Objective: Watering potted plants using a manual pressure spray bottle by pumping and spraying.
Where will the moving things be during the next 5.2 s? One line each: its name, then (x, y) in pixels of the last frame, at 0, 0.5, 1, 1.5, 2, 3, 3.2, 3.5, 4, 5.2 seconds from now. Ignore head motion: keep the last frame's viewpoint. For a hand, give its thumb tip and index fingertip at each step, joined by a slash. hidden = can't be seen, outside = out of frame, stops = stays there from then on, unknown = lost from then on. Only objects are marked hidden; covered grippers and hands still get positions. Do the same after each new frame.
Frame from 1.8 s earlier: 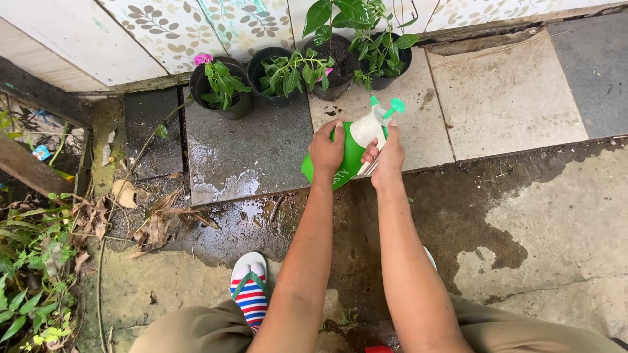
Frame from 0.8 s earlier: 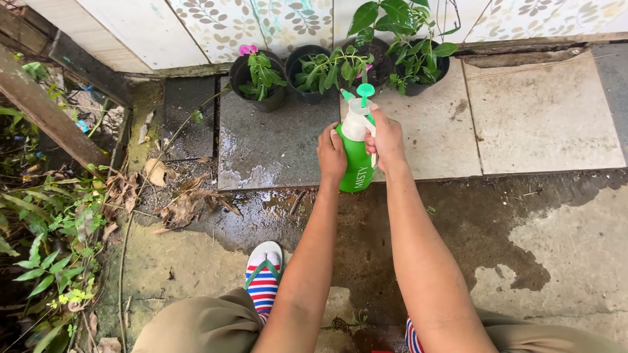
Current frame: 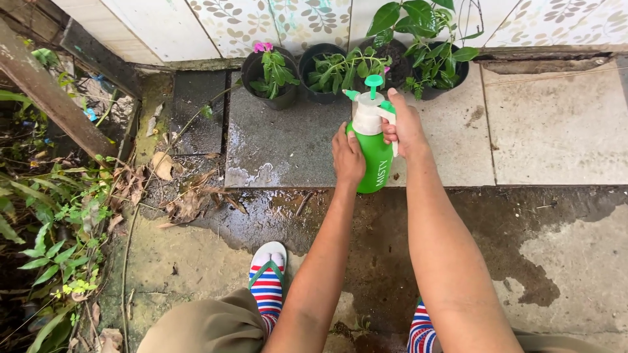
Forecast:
green and white pressure spray bottle: (371, 146) (375, 137) (374, 138) (370, 143) (378, 147) (384, 147) (379, 148) (381, 151) (385, 149) (366, 147)
left hand: (350, 133)/(344, 122) (359, 132)/(347, 120) (355, 131)/(348, 119) (346, 129)/(350, 117) (355, 126)/(368, 118) (376, 120)/(382, 119) (375, 121)/(383, 120) (378, 122)/(388, 121) (376, 126)/(385, 121) (349, 126)/(352, 118)
right hand: (389, 90)/(384, 120) (393, 85)/(392, 112) (397, 87)/(391, 117) (393, 101)/(385, 124) (417, 117)/(398, 137) (428, 127)/(403, 142) (418, 132)/(395, 144) (417, 137)/(400, 145) (428, 128)/(409, 144) (387, 109)/(379, 133)

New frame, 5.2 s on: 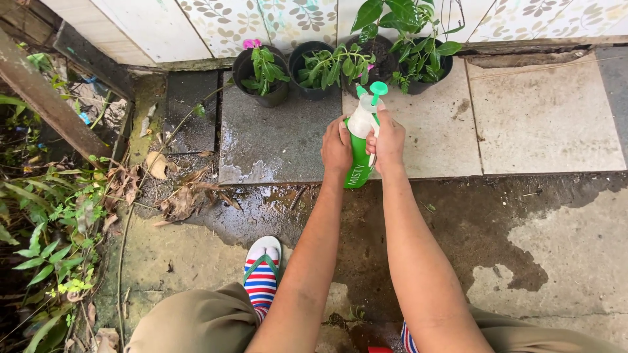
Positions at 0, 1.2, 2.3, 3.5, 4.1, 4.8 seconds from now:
left hand: (343, 123)/(346, 116) (330, 128)/(331, 119) (335, 126)/(337, 118) (349, 123)/(359, 118) (351, 120)/(360, 117) (357, 119)/(364, 118)
right hand: (379, 105)/(371, 128) (359, 100)/(357, 126) (368, 104)/(365, 127) (399, 130)/(375, 146) (401, 123)/(382, 141) (413, 125)/(388, 140)

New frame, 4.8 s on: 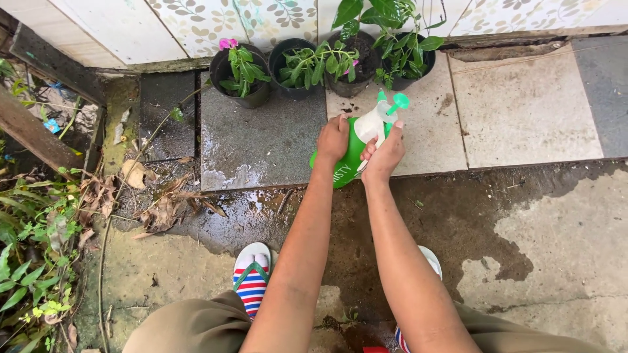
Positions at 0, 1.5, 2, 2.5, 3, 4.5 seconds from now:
green and white pressure spray bottle: (358, 142) (360, 143) (359, 141) (346, 141) (346, 141) (295, 138)
left hand: (344, 116)/(351, 116) (342, 120)/(349, 114) (338, 120)/(343, 114) (323, 124)/(329, 116) (324, 124)/(328, 115) (274, 125)/(274, 115)
right hand: (400, 122)/(376, 138) (399, 114)/(381, 134) (399, 107)/(379, 130) (368, 100)/(361, 126) (370, 98)/(360, 127) (302, 94)/(302, 124)

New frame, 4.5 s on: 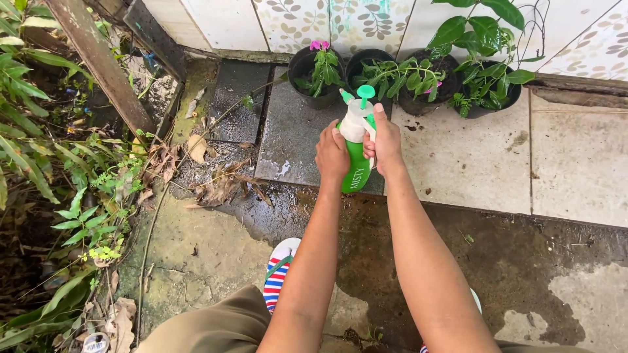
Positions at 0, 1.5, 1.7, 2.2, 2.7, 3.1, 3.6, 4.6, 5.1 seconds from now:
green and white pressure spray bottle: (354, 147) (341, 149) (336, 149) (342, 152) (363, 154) (380, 152) (388, 149) (389, 155) (381, 155)
left hand: (336, 130)/(337, 120) (322, 130)/(333, 121) (318, 129)/(329, 121) (326, 130)/(338, 122) (352, 127)/(361, 122) (371, 127)/(377, 122) (372, 124)/(380, 119) (383, 122)/(391, 120) (370, 128)/(374, 120)
right hand: (375, 106)/(367, 135) (356, 118)/(350, 138) (348, 117)/(344, 136) (364, 125)/(354, 143) (394, 136)/(380, 151) (427, 134)/(402, 150) (421, 123)/(404, 140) (428, 137)/(410, 149) (416, 135)/(397, 148)

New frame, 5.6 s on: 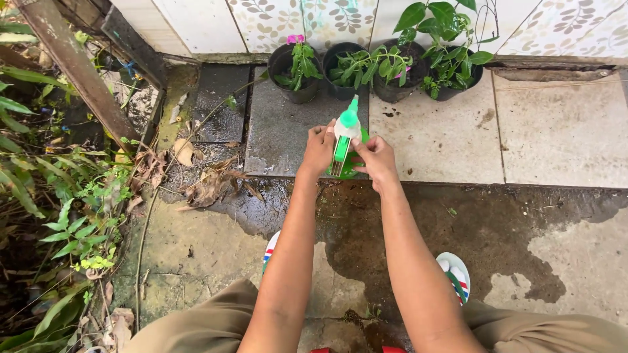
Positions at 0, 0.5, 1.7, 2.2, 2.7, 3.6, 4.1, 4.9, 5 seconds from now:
green and white pressure spray bottle: (347, 143) (346, 140) (348, 133) (346, 131) (367, 137) (413, 132) stops
left hand: (328, 128)/(334, 121) (342, 140)/(347, 151) (343, 108)/(347, 127) (342, 103)/(343, 125) (361, 114)/(365, 136) (418, 93)/(418, 123) stops
right hand: (352, 138)/(361, 147) (354, 137)/(370, 137) (359, 121)/(365, 109) (340, 139)/(362, 110) (385, 134)/(385, 123) (438, 128)/(432, 117) (437, 132)/(431, 120) (437, 127)/(431, 122) (436, 124)/(431, 117)

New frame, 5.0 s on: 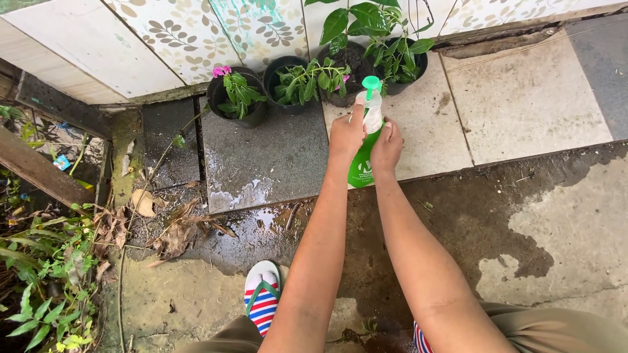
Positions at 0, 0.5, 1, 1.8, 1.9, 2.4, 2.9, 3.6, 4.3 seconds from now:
green and white pressure spray bottle: (367, 138) (365, 137) (365, 138) (366, 139) (367, 140) (334, 159) (325, 162) stops
left hand: (362, 103)/(368, 131) (364, 105)/(366, 129) (362, 103)/(366, 130) (364, 107)/(367, 134) (362, 107)/(367, 135) (323, 133)/(334, 155) (312, 139)/(326, 158) stops
right hand: (390, 124)/(385, 116) (388, 123)/(384, 114) (388, 123)/(384, 114) (388, 124)/(384, 115) (388, 124)/(384, 115) (347, 135)/(339, 128) (338, 138)/(330, 132) (347, 141)/(337, 132) (346, 142)/(337, 132)

